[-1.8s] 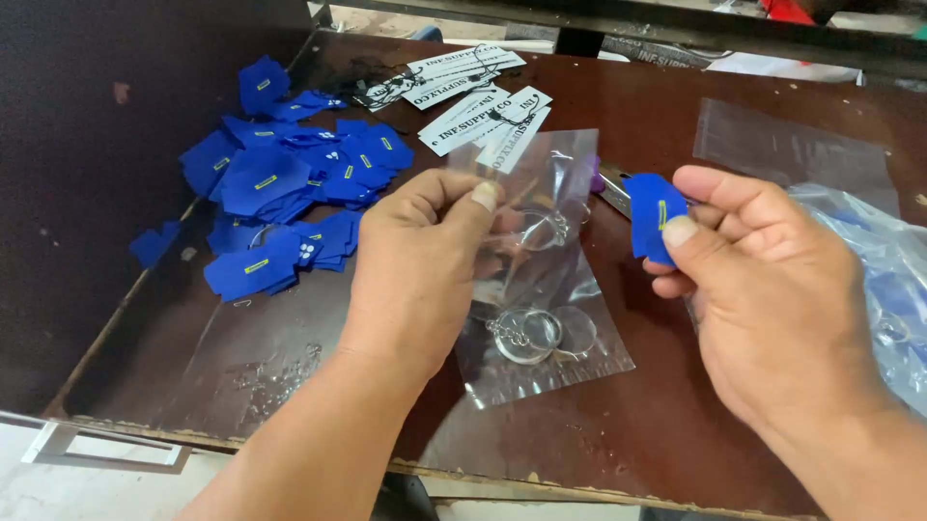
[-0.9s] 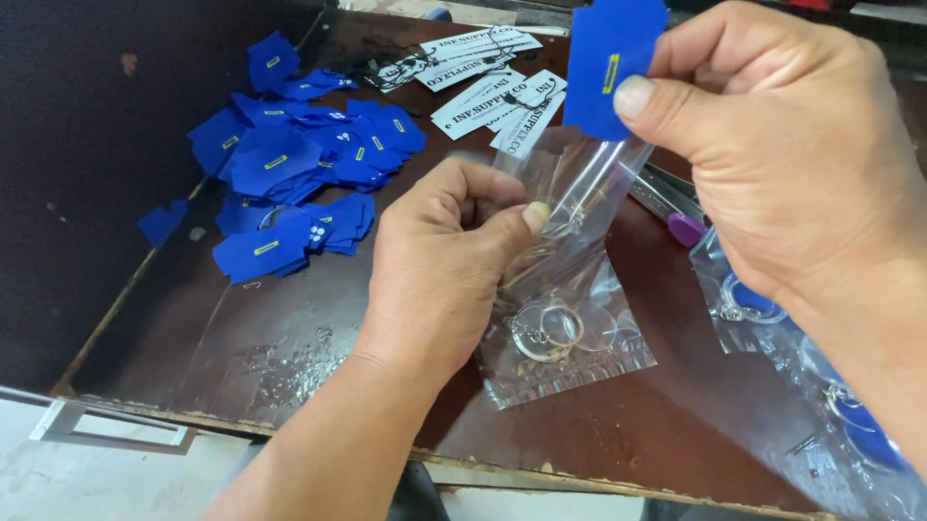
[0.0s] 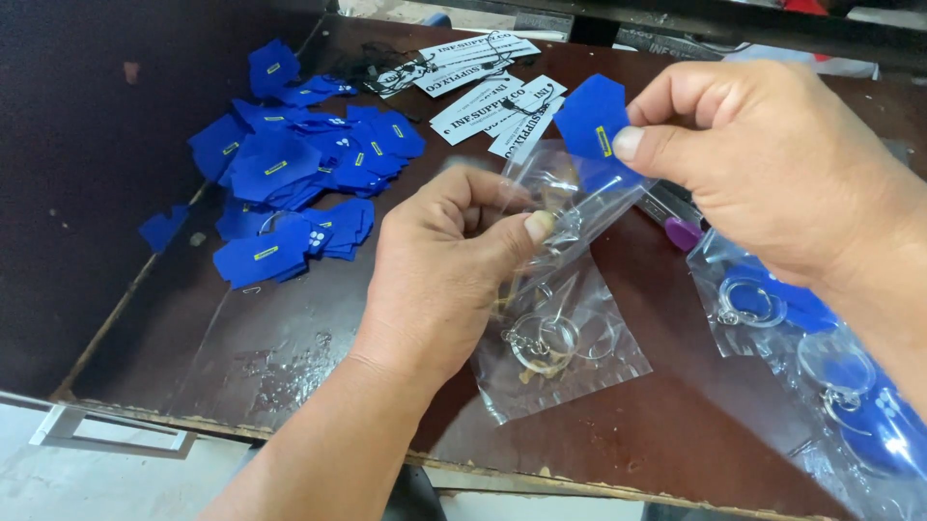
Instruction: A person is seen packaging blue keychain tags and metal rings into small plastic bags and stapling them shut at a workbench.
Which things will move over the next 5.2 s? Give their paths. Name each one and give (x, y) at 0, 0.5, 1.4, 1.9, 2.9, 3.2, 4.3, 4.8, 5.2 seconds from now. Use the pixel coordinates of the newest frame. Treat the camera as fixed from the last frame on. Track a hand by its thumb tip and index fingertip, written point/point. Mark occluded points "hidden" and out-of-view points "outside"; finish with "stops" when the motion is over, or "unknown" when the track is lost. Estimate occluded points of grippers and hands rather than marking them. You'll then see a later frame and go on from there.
clear plastic bag with key ring: (562, 282) (563, 284) (574, 251) (579, 235) (566, 295) (590, 325) (594, 361) stops
blue tag with yellow label: (598, 133) (556, 174) (563, 214) (573, 220) (559, 257) (578, 271) hidden hidden hidden
small stack of blue tags: (264, 255) (264, 255) (264, 255) (264, 255) (264, 255) (260, 255) (254, 201) (264, 219) (262, 208)
left hand: (549, 220)/(530, 217) (536, 208)/(525, 209) (570, 230)/(537, 195) (556, 206)/(548, 215) (510, 242)/(517, 249) (536, 264)/(520, 231) (543, 278)/(540, 245) (536, 303)/(548, 282) (530, 304)/(543, 289)
right hand: (619, 138)/(628, 160) (586, 142)/(585, 214) (583, 134)/(581, 158) (591, 127)/(606, 161) (377, 162)/(369, 171) (317, 241)/(290, 222) (277, 198)/(263, 186) (321, 189)/(281, 192) (320, 170)/(289, 180)

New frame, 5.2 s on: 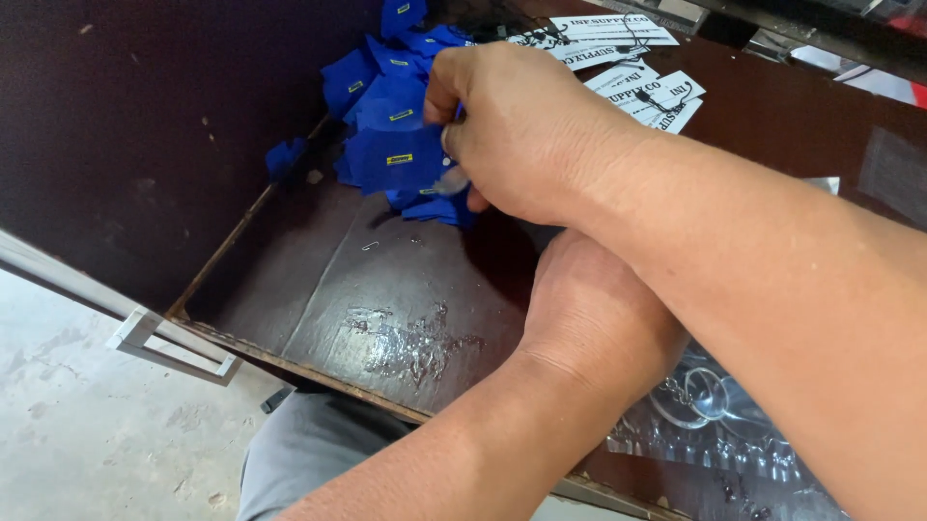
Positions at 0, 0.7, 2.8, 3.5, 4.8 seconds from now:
clear plastic bag with key ring: (702, 394) (724, 295) (737, 323) (739, 332) (750, 345)
blue tag with yellow label: hidden (700, 269) hidden (717, 297) (718, 318)
blue tag with four white dots: hidden hidden hidden (747, 26) (897, 216)
small stack of blue tags: (400, 159) (406, 186) stops
left hand: (644, 316)/(655, 303) (675, 204)/(657, 240) (694, 290)/(719, 257) (714, 230)/(707, 249) (736, 228)/(742, 254)
right hand: (466, 131)/(429, 135) (647, 28)/(636, 4) (486, 100)/(452, 95) (770, 34)/(800, 23) outside

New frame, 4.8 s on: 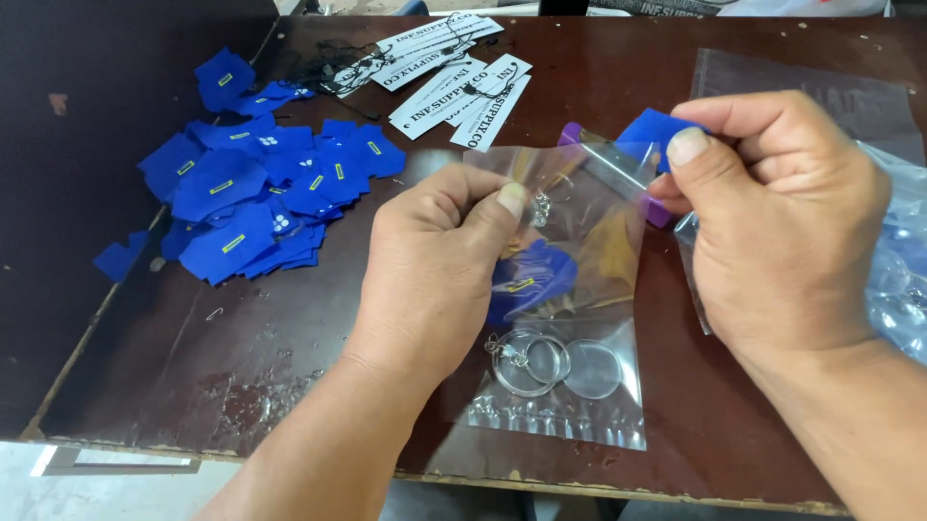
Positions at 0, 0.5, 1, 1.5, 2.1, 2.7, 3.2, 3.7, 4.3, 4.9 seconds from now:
clear plastic bag with key ring: (562, 297) (561, 290) (556, 291) (563, 295) (563, 297) (558, 298) (557, 278) (561, 284) (566, 287) (559, 224)
blue tag with yellow label: (529, 281) (529, 284) (531, 285) (537, 286) (537, 284) (537, 282) (529, 279) (538, 285) (538, 281) (532, 241)
blue tag with four white dots: (655, 139) (601, 106) (595, 106) (577, 128) (567, 162) (573, 198) (572, 107) (556, 173) (577, 189) (633, 189)
left hand: (515, 194)/(530, 216) (543, 216)/(516, 213) (553, 228)/(519, 208) (560, 233)/(522, 217) (553, 221)/(529, 216) (544, 214)/(531, 211) (547, 218)/(506, 210) (562, 235)/(520, 206) (541, 206)/(524, 206) (472, 62)/(541, 81)
right hand: (676, 129)/(683, 119) (620, 85)/(621, 84) (612, 86)/(604, 99) (578, 104)/(554, 107) (558, 129)/(532, 142) (576, 162)/(585, 210) (567, 65)/(558, 103) (556, 135)/(567, 165) (513, 134)/(543, 192) (620, 123)/(616, 130)

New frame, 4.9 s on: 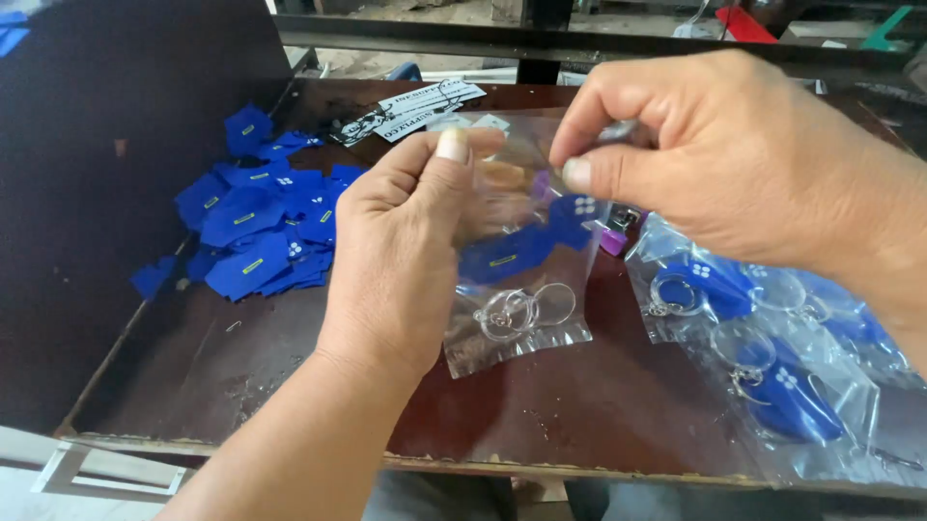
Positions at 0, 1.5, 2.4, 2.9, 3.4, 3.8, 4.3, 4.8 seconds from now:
clear plastic bag with key ring: (524, 243) (552, 240) (542, 245) (545, 243) (539, 250) (529, 265) (541, 288) (555, 311)
blue tag with yellow label: (504, 256) (536, 303) (529, 307) (546, 305) (538, 302) (534, 299) (533, 323) (539, 340)
blue tag with four white dots: (577, 217) (572, 292) (563, 292) (578, 287) (565, 289) (559, 288) (567, 323) (571, 346)
left hand: (459, 129)/(508, 141) (499, 194)/(509, 219) (494, 226)/(505, 230) (512, 230)/(510, 231) (507, 244)/(501, 226) (487, 214)/(496, 241) (522, 243)/(527, 248) (522, 274)/(530, 277)
right hand: (567, 170)/(565, 176) (592, 250)/(587, 234) (583, 256)/(577, 221) (592, 253)/(589, 231) (569, 274)/(573, 207) (570, 278)/(545, 235) (619, 204)/(582, 206) (577, 218)/(574, 221)

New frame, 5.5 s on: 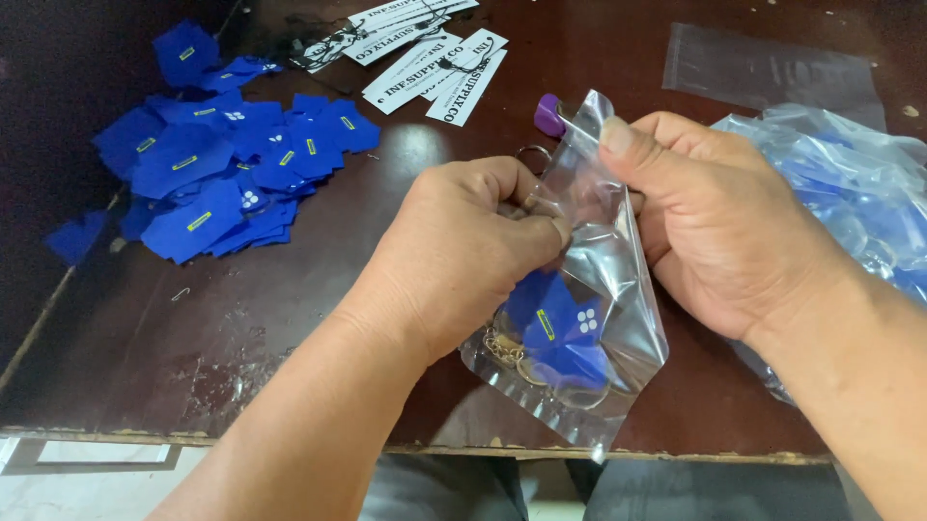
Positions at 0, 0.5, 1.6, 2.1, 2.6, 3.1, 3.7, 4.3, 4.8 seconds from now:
clear plastic bag with key ring: (579, 289) (586, 285) (562, 252) (556, 224) (565, 227) (565, 231) (571, 256) (581, 291) (575, 297)
blue tag with yellow label: (543, 321) (551, 318) (554, 296) (541, 275) (544, 282) (550, 288) (551, 309) (562, 331) (556, 337)
blue tag with four white dots: (585, 333) (593, 325) (595, 282) (587, 269) (590, 278) (593, 283) (595, 312) (602, 334) (594, 341)
left hand: (553, 235)/(537, 245) (569, 230)/(541, 241) (503, 86)/(495, 110) (500, 27)/(509, 102) (565, 184)/(549, 209) (553, 181)/(544, 201) (537, 225)/(536, 211) (544, 237)/(540, 244) (544, 246)/(541, 248)
right hand: (604, 132)/(611, 164) (612, 146)/(614, 164) (588, 178)/(580, 224) (579, 193)/(582, 196) (602, 164)/(600, 190) (582, 195)/(590, 175) (582, 195)/(575, 185) (592, 149)/(562, 146) (602, 108)/(556, 121)

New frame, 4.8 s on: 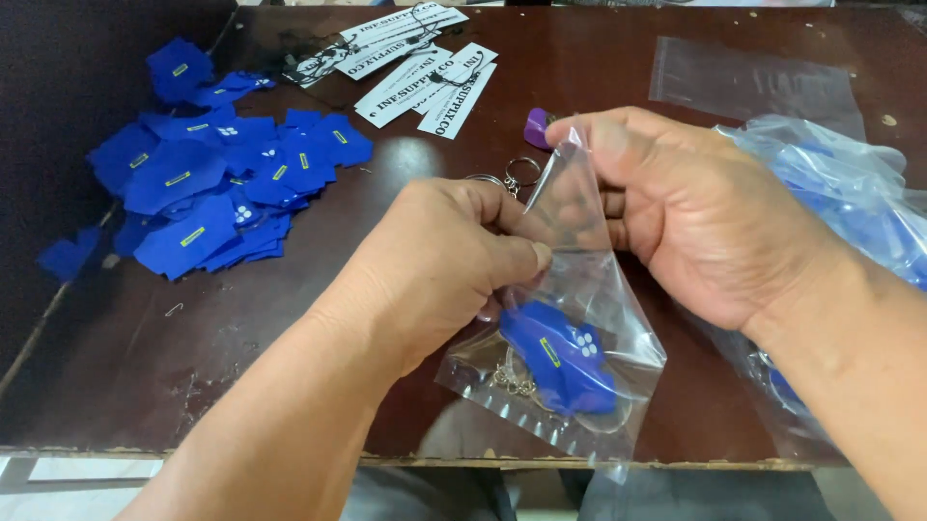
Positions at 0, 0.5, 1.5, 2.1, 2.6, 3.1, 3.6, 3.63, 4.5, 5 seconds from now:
clear plastic bag with key ring: (568, 311) (570, 293) (555, 239) (554, 242) (569, 283) (553, 288) (539, 279) (538, 279) (535, 236) (544, 263)
blue tag with yellow label: (549, 350) (547, 337) (555, 291) (566, 288) (578, 288) (541, 300) (530, 290) (529, 290) (533, 292) (535, 317)
blue tag with four white dots: (587, 355) (589, 346) (598, 286) (610, 282) (620, 279) (581, 288) (569, 283) (569, 286) (571, 278) (575, 309)
left hand: (537, 261)/(533, 264) (550, 242)/(541, 248) (506, 198)/(513, 212) (506, 217)/(519, 208) (503, 233)/(539, 197) (465, 235)/(518, 204) (453, 228)/(500, 196) (453, 229)/(500, 197) (473, 223)/(503, 221) (482, 257)/(514, 230)
right hand: (591, 129)/(547, 139) (575, 134)/(573, 141) (593, 199)/(576, 187) (588, 220)/(579, 203) (611, 222)/(584, 193) (631, 169)/(548, 187) (558, 245)/(554, 225) (557, 243)/(557, 224) (571, 236)/(563, 178) (550, 210)/(549, 201)

